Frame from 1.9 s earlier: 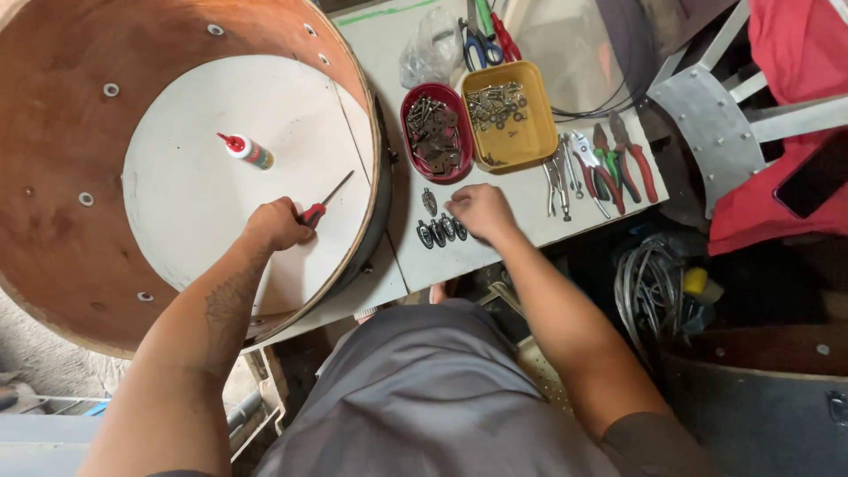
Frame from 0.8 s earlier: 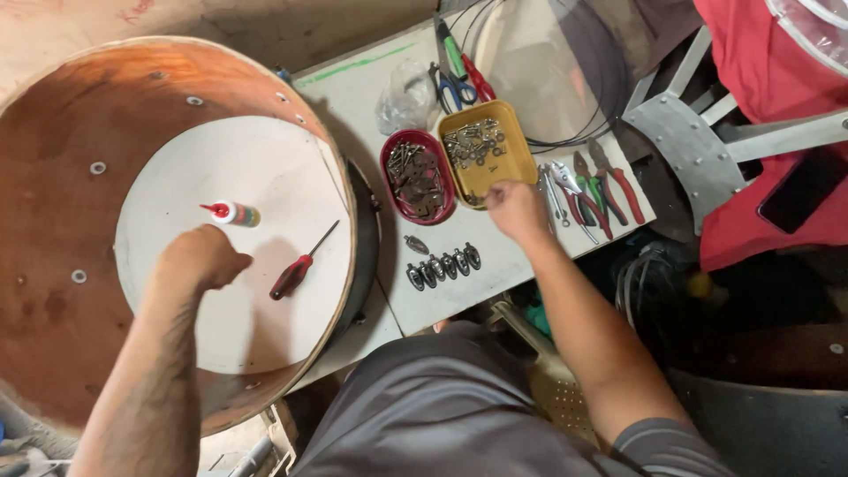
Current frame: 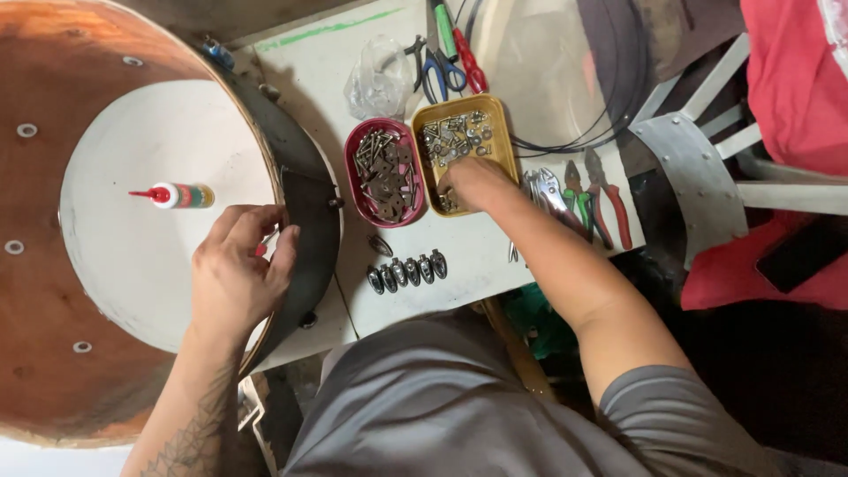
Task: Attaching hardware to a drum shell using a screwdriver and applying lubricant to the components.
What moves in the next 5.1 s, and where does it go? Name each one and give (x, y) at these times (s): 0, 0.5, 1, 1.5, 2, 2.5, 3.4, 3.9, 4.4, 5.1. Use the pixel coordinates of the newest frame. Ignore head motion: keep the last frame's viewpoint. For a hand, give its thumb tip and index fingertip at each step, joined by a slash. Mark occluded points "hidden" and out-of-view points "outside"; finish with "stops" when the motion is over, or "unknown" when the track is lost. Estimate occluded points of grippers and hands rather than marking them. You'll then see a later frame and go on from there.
pale round washer: hidden hidden hidden hidden hidden hidden hidden hidden (424, 198) (300, 277)
small metal screw: hidden (458, 176) (534, 232) (525, 238) (527, 237) (533, 233) (535, 235) (521, 229) (443, 188) (292, 276)
left hand: (292, 229)/(282, 214) (375, 120)/(373, 122) (381, 76)/(380, 86) (388, 81)/(381, 91) (387, 74)/(374, 78) (376, 74)/(370, 79) (409, 69)/(400, 78) (386, 59)/(379, 59) (413, 199)/(424, 185) (279, 304)/(276, 292)
right hand: (452, 193)/(441, 194) (460, 181)/(458, 173) (534, 236)/(541, 221) (527, 249)/(522, 227) (527, 247)/(522, 227) (534, 246)/(530, 225) (534, 248)/(532, 227) (521, 242)/(526, 219) (455, 190)/(455, 178) (329, 262)/(320, 257)

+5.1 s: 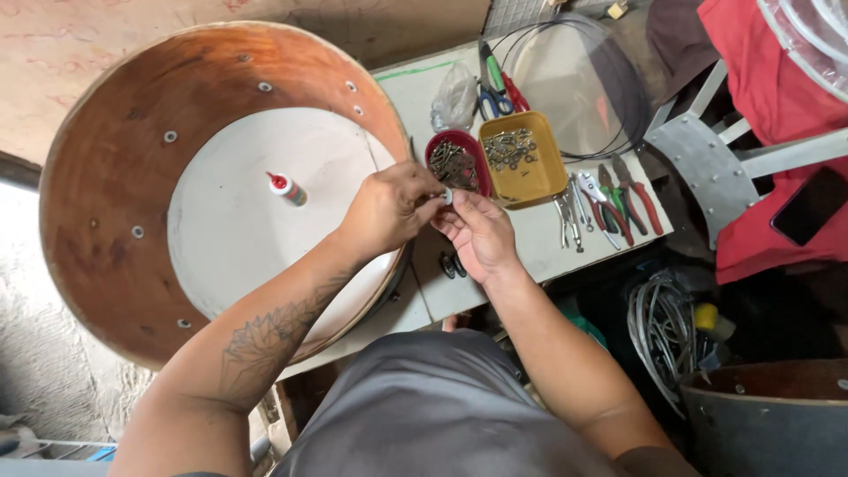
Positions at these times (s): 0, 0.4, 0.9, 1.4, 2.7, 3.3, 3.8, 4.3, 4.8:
pale round washer: (448, 196) (406, 202) (405, 201) (497, 246) (480, 238) (472, 251) (439, 243) (356, 188) (330, 201)
small metal screw: (441, 196) (400, 205) hidden hidden hidden hidden hidden (358, 191) (330, 204)
left hand: (445, 204)/(444, 193) (399, 204)/(402, 195) (378, 195)/(379, 190) (225, 181)/(227, 176) (299, 243)/(294, 247) (292, 243)/(289, 248) (320, 233)/(309, 232) (364, 200)/(364, 177) (328, 220)/(327, 223)
right hand: (460, 195)/(452, 192) (413, 209)/(412, 181) (413, 205)/(416, 191) (508, 238)/(507, 232) (496, 240)/(496, 230) (483, 253)/(485, 242) (442, 256)/(441, 240) (368, 191)/(350, 178) (453, 236)/(453, 230)

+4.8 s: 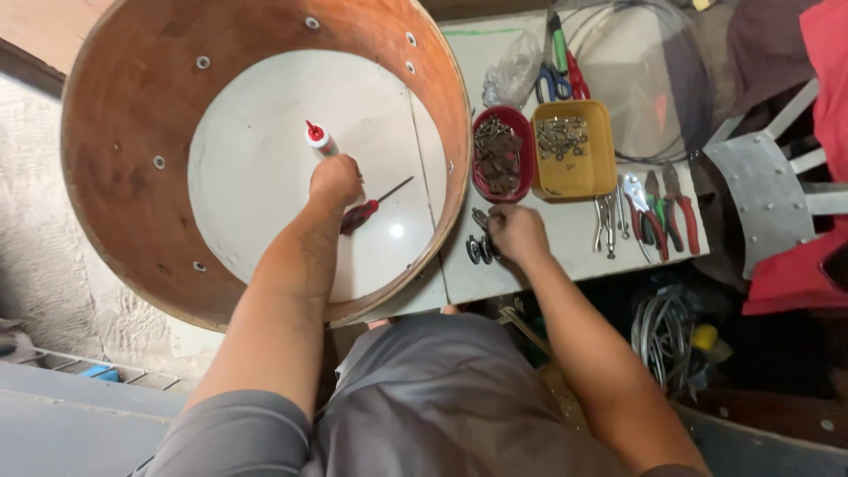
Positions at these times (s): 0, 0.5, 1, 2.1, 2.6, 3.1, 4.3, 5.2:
white lubricant bottle with red nozzle: (321, 140) (321, 140) (318, 139) (391, 168) (401, 168) (396, 169) (406, 174) (270, 146)
chrome drum lug: (481, 217) (480, 214) (532, 213) (476, 188) (477, 189) (476, 187) (479, 193) (510, 187)
pale round washer: (372, 163) (344, 166) stops
small metal screw: (373, 166) (344, 168) stops
left hand: (359, 182)/(356, 184) (352, 206)/(342, 199) (341, 160)/(302, 126) (381, 167)/(400, 139) (394, 159)/(409, 145) (383, 168)/(404, 145) (394, 167)/(411, 150) (293, 164)/(277, 139)
right hand: (490, 221)/(490, 215) (483, 219)/(486, 216) (525, 222)/(534, 205) (475, 206)/(490, 178) (475, 207)/(490, 179) (475, 206)/(488, 178) (478, 208)/(492, 181) (512, 206)/(528, 177)

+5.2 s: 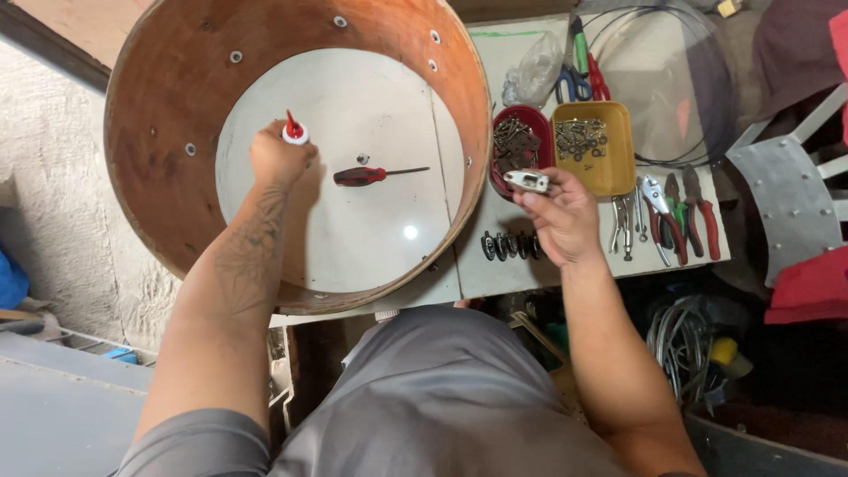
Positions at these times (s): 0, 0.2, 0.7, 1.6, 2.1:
white lubricant bottle with red nozzle: (294, 136) (293, 159) stops
chrome drum lug: (527, 180) (549, 180) (564, 186) (554, 191) (553, 197)
small metal screw: (362, 160) (362, 160) (362, 160) (452, 139) (467, 139)
left hand: (315, 155)/(301, 130) (308, 180)/(292, 155) (354, 172)/(333, 175) (454, 147)/(457, 137) (461, 147)/(466, 146)
right hand: (528, 199)/(545, 171) (549, 197)/(566, 174) (562, 201)/(579, 181) (556, 205)/(570, 184) (550, 209)/(562, 191)

